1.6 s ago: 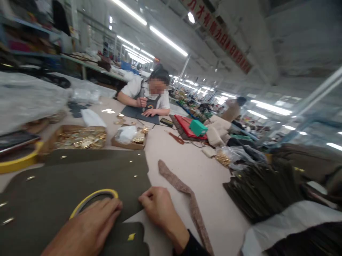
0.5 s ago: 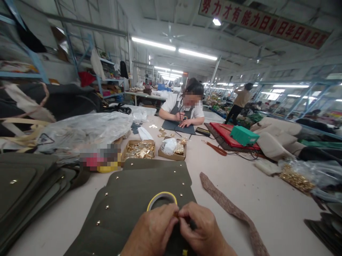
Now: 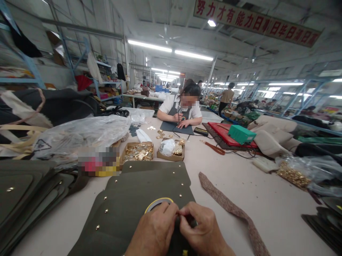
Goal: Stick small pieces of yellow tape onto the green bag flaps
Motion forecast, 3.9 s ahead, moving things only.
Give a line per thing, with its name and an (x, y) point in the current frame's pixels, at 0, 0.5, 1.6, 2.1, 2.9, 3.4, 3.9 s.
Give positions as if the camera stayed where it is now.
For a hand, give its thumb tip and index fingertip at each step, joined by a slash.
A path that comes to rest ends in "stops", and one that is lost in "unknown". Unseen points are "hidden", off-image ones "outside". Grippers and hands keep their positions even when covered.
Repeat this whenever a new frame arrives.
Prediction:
yellow tape roll: (159, 211) (156, 201) (161, 204) (159, 208) (154, 213) hidden hidden
left hand: (169, 215)/(174, 221) (165, 210)/(175, 207) (168, 221)/(173, 226) (167, 223)/(174, 227) (165, 227)/(171, 232) unknown
right hand: (184, 218)/(180, 221) (193, 192)/(193, 196) (182, 196)/(180, 199) (182, 197)/(181, 200) (183, 197)/(182, 202) (179, 198)/(182, 205) unknown

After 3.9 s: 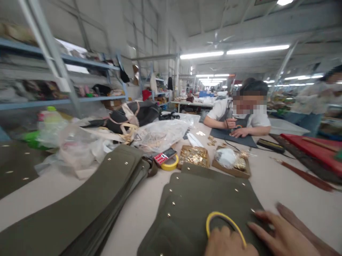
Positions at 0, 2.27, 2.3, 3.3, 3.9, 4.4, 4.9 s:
yellow tape roll: hidden hidden hidden (221, 216) (230, 219) (237, 223) (230, 222)
small yellow tape piece: hidden (259, 241) (262, 240) (268, 241) hidden hidden outside

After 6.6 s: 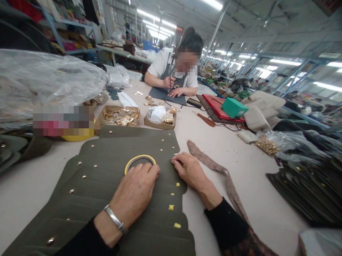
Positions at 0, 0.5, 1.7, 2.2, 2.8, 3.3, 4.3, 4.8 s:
yellow tape roll: (141, 168) (143, 164) (146, 166) (141, 168) (135, 165) (136, 167) (136, 161) (136, 165)
left hand: (155, 174)/(156, 179) (155, 171)/(159, 163) (157, 174)/(159, 158) (155, 173)/(158, 173) (151, 172)/(153, 175) (150, 175)/(152, 179) (150, 165)/(151, 169) (150, 173)/(153, 177)
right hand: (174, 161)/(172, 163) (175, 168)/(174, 169) (165, 171)/(159, 171) (166, 172)/(161, 175) (163, 148)/(162, 151) (162, 149)/(161, 154) (162, 150)/(161, 153) (164, 149)/(162, 148)

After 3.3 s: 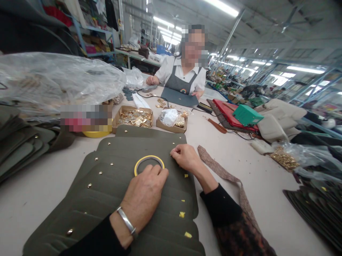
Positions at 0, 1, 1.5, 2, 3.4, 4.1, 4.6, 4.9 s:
yellow tape roll: (149, 169) (150, 162) (150, 167) (157, 170) (153, 170) (152, 171) stops
left hand: (162, 178)/(164, 182) (163, 168)/(164, 172) (163, 176)/(165, 180) (167, 175)/(177, 159) (166, 176)/(168, 180) (162, 183)/(165, 187) stops
right hand: (173, 153)/(172, 157) (174, 153)/(172, 156) (176, 153)/(174, 151) (175, 170)/(167, 168) (177, 177)/(173, 180) (183, 175)/(185, 183) (178, 178)/(178, 182) (182, 172)/(180, 163)

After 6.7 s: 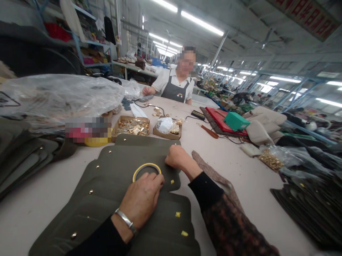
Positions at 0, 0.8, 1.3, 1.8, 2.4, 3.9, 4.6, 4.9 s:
yellow tape roll: (147, 176) (157, 169) (156, 172) (155, 174) (151, 171) (150, 172) (159, 175) (160, 176)
small yellow tape piece: hidden hidden hidden hidden (181, 173) hidden (176, 181) (176, 181)
left hand: (160, 185)/(162, 189) (164, 176)/(167, 163) (167, 180)/(171, 162) (166, 177)/(168, 180) (162, 179)/(163, 180) (162, 180)/(164, 183) (168, 181)/(174, 163) (169, 183)/(174, 165)
right hand: (170, 160)/(170, 160) (184, 166)/(179, 166) (173, 178)/(169, 179) (173, 177)/(169, 179) (182, 174)/(182, 178) (178, 182)/(179, 186) (182, 174)/(177, 168) (176, 181)/(171, 182)

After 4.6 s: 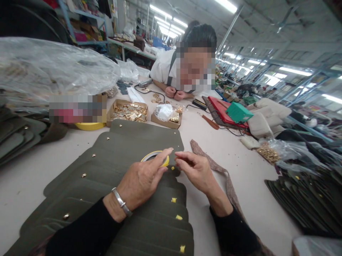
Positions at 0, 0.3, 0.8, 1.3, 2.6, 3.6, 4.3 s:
yellow tape roll: (155, 161) (156, 162) (151, 163) (146, 159) (145, 159) (151, 158) (149, 161)
left hand: (164, 167)/(171, 150) (165, 169)/(171, 152) (163, 166)/(165, 170) (158, 168)/(159, 171) (158, 167)/(159, 170) (161, 163)/(165, 147) (158, 167)/(162, 159)
right hand: (179, 161)/(174, 155) (172, 168)/(167, 169) (172, 167)/(168, 169) (174, 148)/(173, 150) (173, 149)/(173, 152) (168, 162)/(163, 163) (167, 166)/(161, 166)

